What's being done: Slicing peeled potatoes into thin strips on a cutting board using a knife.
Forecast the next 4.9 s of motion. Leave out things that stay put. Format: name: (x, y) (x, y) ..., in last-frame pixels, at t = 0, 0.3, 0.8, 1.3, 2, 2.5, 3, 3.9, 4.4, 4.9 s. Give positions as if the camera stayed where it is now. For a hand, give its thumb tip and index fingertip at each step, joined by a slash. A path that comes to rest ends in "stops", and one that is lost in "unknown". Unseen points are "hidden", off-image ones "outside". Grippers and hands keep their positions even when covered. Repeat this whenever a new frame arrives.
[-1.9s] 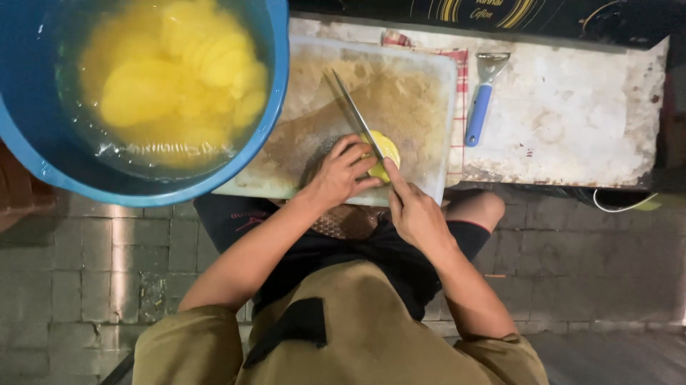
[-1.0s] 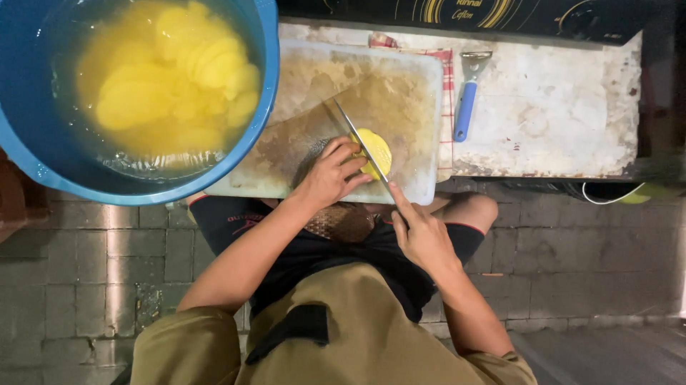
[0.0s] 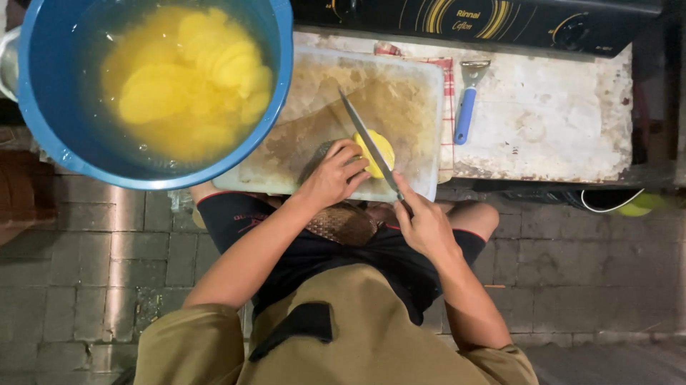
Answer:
kitchen knife with dark handle: (374, 151) (373, 159) (366, 148) (372, 162) (373, 168) (426, 183) (410, 179) (397, 173) (393, 165) (388, 157)
left hand: (371, 172)/(368, 165) (371, 169)/(370, 163) (371, 166)/(367, 162) (367, 165)/(366, 167) (367, 164)/(365, 165) (370, 171)/(393, 143) (382, 183)/(375, 153) (383, 179)/(379, 160) stops
right hand: (400, 203)/(395, 171) (402, 212)/(396, 182) (391, 204)/(386, 174) (401, 214)/(395, 184) (399, 218)/(392, 190) (438, 242)/(446, 211) (422, 232)/(424, 201) (412, 228)/(410, 197) (410, 220)/(408, 188) (409, 211)/(404, 179)

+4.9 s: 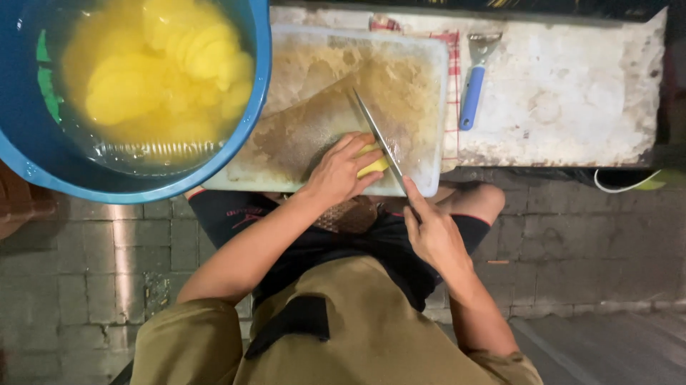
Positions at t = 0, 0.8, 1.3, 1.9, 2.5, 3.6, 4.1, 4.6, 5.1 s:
kitchen knife with dark handle: (386, 153) (384, 156) (373, 136) (375, 158) (376, 156) (371, 155) (357, 131) (359, 148) (355, 140)
peeled potato chunk: (370, 159) (368, 161) (367, 160) (362, 163) (363, 161) (362, 165) (360, 165) (357, 169) (354, 170)
left hand: (384, 172)/(382, 157) (379, 177)/(377, 161) (379, 173)/(378, 158) (373, 176)/(370, 166) (373, 170)/(375, 160) (370, 175)/(370, 164) (372, 173)/(371, 162) (366, 178)/(364, 170) (366, 174)/(366, 165)
right hand: (409, 211)/(404, 177) (409, 216)/(404, 181) (395, 197)/(390, 164) (400, 217)/(392, 184) (404, 214)/(393, 183) (396, 214)/(390, 181) (385, 192)/(377, 161) (389, 211)/(381, 177) (383, 201)/(373, 170)

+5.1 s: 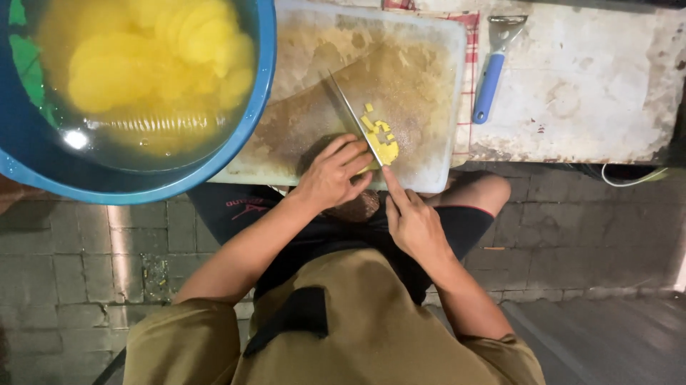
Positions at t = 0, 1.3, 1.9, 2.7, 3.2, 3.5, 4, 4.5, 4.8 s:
kitchen knife with dark handle: (364, 135) (361, 140) (377, 171) (424, 188) (391, 182) (379, 175) (301, 195) (356, 155) (436, 161)
peeled potato chunk: (361, 164) (356, 162) (294, 144) (300, 144) stops
bunch of diced potato pieces: (382, 139) (382, 139) (382, 139) (398, 150) hidden hidden hidden hidden hidden
left hand: (375, 171)/(375, 161) (368, 170)/(365, 165) (375, 178)/(380, 166) (406, 132)/(383, 95) (405, 131)/(398, 101) (393, 124)/(386, 95) (246, 53)/outside outside (83, 36)/(109, 24)
right hand: (392, 200)/(383, 168) (387, 200)/(381, 166) (414, 213)/(403, 195) (428, 234)/(430, 216) (381, 208)/(388, 186) (374, 199)/(381, 179) (306, 246)/(295, 207) (384, 238)/(385, 194) (440, 220)/(448, 182)

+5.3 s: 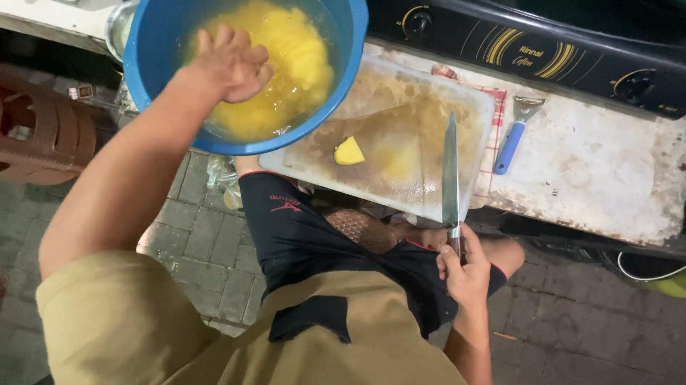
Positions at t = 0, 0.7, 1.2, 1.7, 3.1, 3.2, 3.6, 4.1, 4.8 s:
kitchen knife with dark handle: (450, 190) (434, 190) (427, 187) (436, 182) (418, 156) (417, 149) (424, 148) (415, 147) (417, 147)
peeled potato chunk: (348, 152) (348, 152) (360, 154) (392, 169) (407, 172) stops
left hand: (270, 67)/(254, 67) (264, 19)/(259, 10) (370, 158)/(365, 142) (395, 184)/(397, 161) (415, 182)/(415, 176) (414, 183)/(416, 175) (406, 183)/(409, 178) stops
right hand: (447, 246)/(457, 222) (436, 249)/(445, 225) (427, 243)/(436, 221) (429, 235)/(442, 215) (422, 220)/(428, 192) (421, 215)/(428, 186) (434, 204)/(434, 171) (418, 212)/(424, 181) (425, 210)/(428, 177)

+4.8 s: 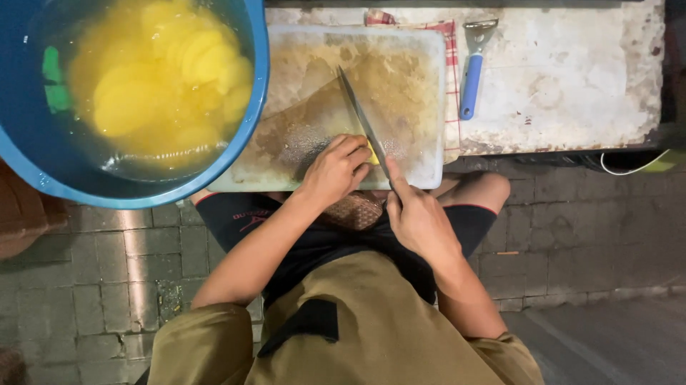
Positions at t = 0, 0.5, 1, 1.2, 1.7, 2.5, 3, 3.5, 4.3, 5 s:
kitchen knife with dark handle: (368, 130) (361, 117) (364, 130) (360, 116) (360, 135) (357, 129) (351, 120) (357, 138) (363, 143) (447, 215)
small bunch of diced potato pieces: hidden hidden (372, 140) (372, 140) (372, 140) (372, 140) (372, 140) (372, 140) (372, 140) (377, 159)
left hand: (367, 163)/(369, 157) (368, 166)/(370, 156) (368, 161)/(371, 154) (368, 163)/(369, 155) (365, 166)/(367, 160) (358, 167)/(364, 159) (362, 163)/(365, 159) (360, 163)/(365, 162) (360, 161)/(363, 156) (384, 175)/(389, 131)
right hand: (394, 198)/(388, 160) (386, 181)/(380, 140) (389, 202)/(385, 163) (381, 191)/(379, 156) (387, 203)/(379, 157) (381, 194)/(374, 148) (371, 193)/(371, 156) (378, 204)/(373, 158) (389, 201)/(401, 171) (482, 272)/(491, 249)

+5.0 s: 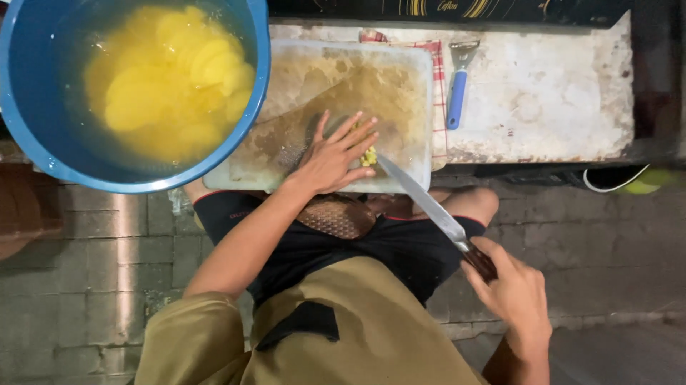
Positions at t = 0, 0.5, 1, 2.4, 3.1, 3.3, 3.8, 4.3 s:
kitchen knife with dark handle: (434, 211) (390, 177) (367, 175) (281, 154) (398, 116) (390, 117) (378, 124) (375, 126)
small bunch of diced potato pieces: (369, 157) hidden hidden (101, 18) hidden hidden hidden hidden
left hand: (375, 172)/(380, 132) (398, 141)/(380, 108) (372, 133)/(362, 107) (64, 0)/(97, 6) (183, 57)/(149, 24) (138, 32)/(141, 51) (157, 110)/(127, 65) (152, 102)/(117, 57)
right hand: (468, 265)/(476, 242) (393, 213)/(398, 193) (368, 198)/(378, 177) (322, 222)/(314, 195) (398, 171)/(410, 146) (394, 172)/(402, 146) (388, 174)/(393, 150) (387, 175)/(394, 148)

